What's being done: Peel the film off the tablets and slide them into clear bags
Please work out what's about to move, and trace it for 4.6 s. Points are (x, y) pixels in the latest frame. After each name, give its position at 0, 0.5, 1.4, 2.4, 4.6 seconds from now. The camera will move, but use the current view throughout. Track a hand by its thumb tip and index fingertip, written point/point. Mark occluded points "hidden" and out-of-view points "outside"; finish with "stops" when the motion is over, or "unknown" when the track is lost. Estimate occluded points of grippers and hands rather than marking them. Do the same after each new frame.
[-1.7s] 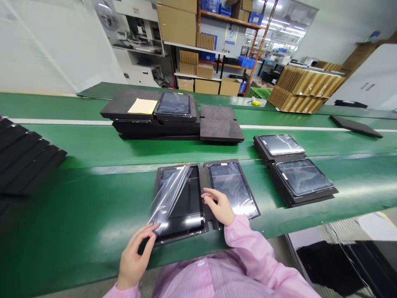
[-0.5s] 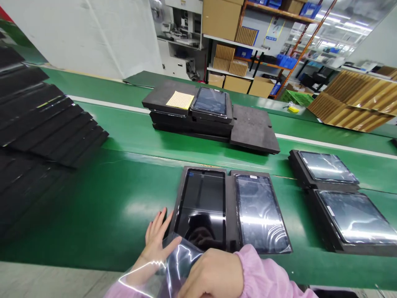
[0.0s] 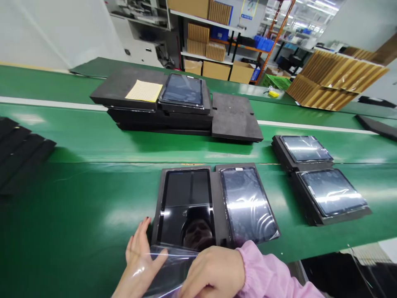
clear plastic film: (164, 272) (163, 279) (185, 207) (187, 197) (187, 197)
clear plastic film: (247, 204) (247, 204) (247, 204) (253, 196) (228, 249)
left hand: (157, 243)/(147, 217) (156, 244)/(157, 216) (204, 222)/(208, 207) (239, 227)/(234, 230) (231, 230)/(223, 198)
right hand: (199, 288)/outside (200, 277)/outside (255, 209)/(251, 196) (277, 203)/(269, 200) outside/(279, 272)

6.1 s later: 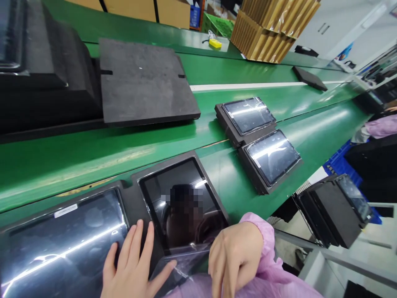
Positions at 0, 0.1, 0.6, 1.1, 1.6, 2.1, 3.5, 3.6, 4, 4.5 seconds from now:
clear plastic film: (65, 252) (65, 252) (65, 252) (65, 252) (65, 252) (65, 252) (72, 271) (77, 267) (96, 267) outside
clear plastic film: (189, 275) (192, 271) (182, 210) (179, 198) (181, 198) (186, 214) stops
left hand: (166, 257)/(152, 225) (165, 256)/(151, 225) (165, 254)/(149, 221) (152, 239)/(163, 220) (152, 248)/(164, 220) outside outside outside outside outside
right hand: outside (244, 291)/outside (214, 202)/(205, 197) (201, 194)/(196, 192) (216, 197)/(205, 189) (196, 240)/(188, 228) (160, 251)/(149, 248) (154, 252)/(141, 250) (119, 265)/(117, 260) outside

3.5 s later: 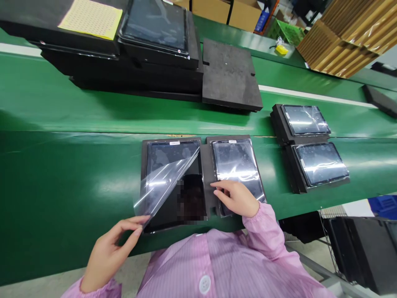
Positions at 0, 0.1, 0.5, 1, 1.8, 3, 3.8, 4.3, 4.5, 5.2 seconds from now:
black tablet: (176, 184) (176, 184) (176, 184) (176, 184) (176, 184) (184, 184) (189, 175) (206, 171) (212, 179) (228, 156)
black tablet: (238, 174) (238, 174) (238, 174) (238, 174) (238, 174) (245, 183) (228, 159) (213, 138) (217, 147) (248, 159)
clear plastic film: (164, 180) (165, 180) (174, 185) (146, 249) (177, 184) (185, 185) (189, 176) (206, 172) (212, 181) (225, 157)
clear plastic film: (238, 174) (238, 174) (238, 174) (238, 174) (238, 174) (242, 180) hidden hidden hidden hidden
left hand: (140, 227)/(138, 233) (144, 229)/(142, 236) (144, 222)/(138, 202) (148, 222)/(143, 201) (151, 217)/(145, 192) (167, 190)/(160, 179) (173, 183)/(170, 172) (183, 178)/(178, 166) (163, 171)/(171, 159) (235, 79)/(239, 99)
right hand: (215, 191)/(207, 187) (212, 190)/(203, 186) (193, 186)/(192, 183) (180, 253)/(179, 265) (226, 169)/(231, 158) (265, 178)/(265, 164) (216, 174)/(220, 158) (227, 167)/(229, 166) (228, 171)/(229, 170) (234, 174)/(227, 142)

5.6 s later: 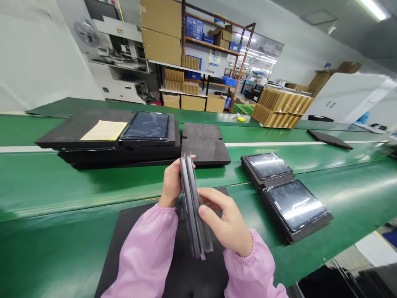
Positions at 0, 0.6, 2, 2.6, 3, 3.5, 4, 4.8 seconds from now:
black tablet: (188, 207) (192, 208) (203, 200) (204, 191) (201, 188) (203, 190) (197, 189) (200, 194)
black tablet: (196, 205) (200, 207) (219, 198) (222, 186) (215, 178) (219, 181) (210, 184) (213, 190)
clear plastic film: (185, 209) (188, 210) (201, 199) (203, 191) (200, 189) (202, 190) (196, 190) (198, 195)
clear plastic film: (202, 214) (204, 204) hidden hidden hidden hidden hidden hidden
left hand: (181, 158)/(194, 161) (182, 159)/(194, 159) (190, 162)/(194, 165) (189, 161)/(184, 174) (178, 160)/(175, 174) (183, 164)/(181, 174) (175, 162)/(172, 176) (180, 161)/(188, 161)
right hand: (195, 208)/(186, 191) (205, 202)/(191, 193) (214, 267)/(201, 191) (229, 194)/(209, 196) (221, 183)/(204, 193) (225, 188)/(215, 208) (222, 206)/(196, 190) (222, 206)/(197, 189)

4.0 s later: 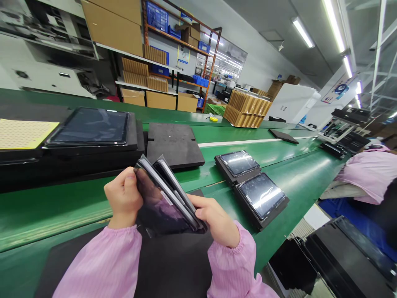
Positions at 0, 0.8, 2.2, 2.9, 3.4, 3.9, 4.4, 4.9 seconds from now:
black tablet: (164, 200) (169, 204) (183, 215) (172, 220) (123, 232) (126, 239) (126, 246) (130, 251)
black tablet: (180, 192) (183, 199) (204, 208) (201, 209) (131, 224) (135, 230) (135, 237) (140, 242)
clear plastic film: (163, 201) (167, 206) (182, 215) (170, 220) (120, 237) (123, 245) (122, 252) (125, 258)
left hand: (135, 172)/(132, 189) (142, 170)/(153, 168) (169, 182)/(178, 173) (141, 167)/(146, 176) (87, 167)/(95, 182) (97, 166)/(107, 179) (70, 164)/(109, 177) (76, 172)/(119, 179)
right hand: (194, 214)/(162, 202) (194, 215)/(164, 201) (188, 229)/(190, 223) (182, 228)/(178, 222) (142, 289)/(129, 250) outside/(126, 248) outside/(134, 251) outside/(144, 269)

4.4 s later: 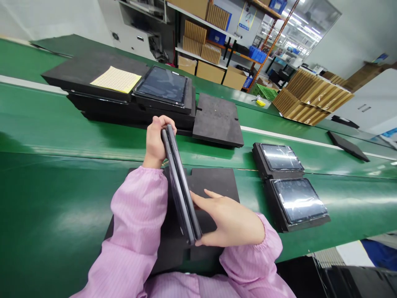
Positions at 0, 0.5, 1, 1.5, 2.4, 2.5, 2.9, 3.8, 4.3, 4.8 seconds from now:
black tablet: (178, 187) (184, 193) (186, 195) (186, 196) (191, 191) (191, 190) (194, 191) (195, 186) stops
black tablet: (185, 184) (191, 189) (193, 192) (194, 192) (200, 186) (200, 186) (202, 183) (204, 179) (209, 170) (210, 176)
clear plastic film: (176, 190) (181, 196) (182, 199) (183, 199) (187, 194) (187, 193) (190, 194) (192, 189) (197, 188) (196, 189)
clear plastic film: hidden (196, 192) (198, 196) (198, 196) (205, 188) (205, 188) (207, 183) (207, 179) hidden hidden
left hand: (154, 108)/(173, 130) (163, 114)/(182, 133) (167, 117)/(186, 135) (169, 118)/(186, 135) (169, 119)/(187, 135) (170, 118)/(187, 135) (177, 119)/(189, 136) (179, 120)/(188, 136) (192, 127)/(195, 133) (184, 122)/(192, 133)
right hand: (196, 248)/(180, 194) (192, 236)/(187, 210) (206, 206)/(193, 208) (201, 226)/(204, 218) (217, 203)/(215, 211) (217, 206)/(213, 210) (213, 201)/(209, 209) (217, 204)/(213, 205) (229, 202)/(222, 208) (239, 207)/(235, 211)

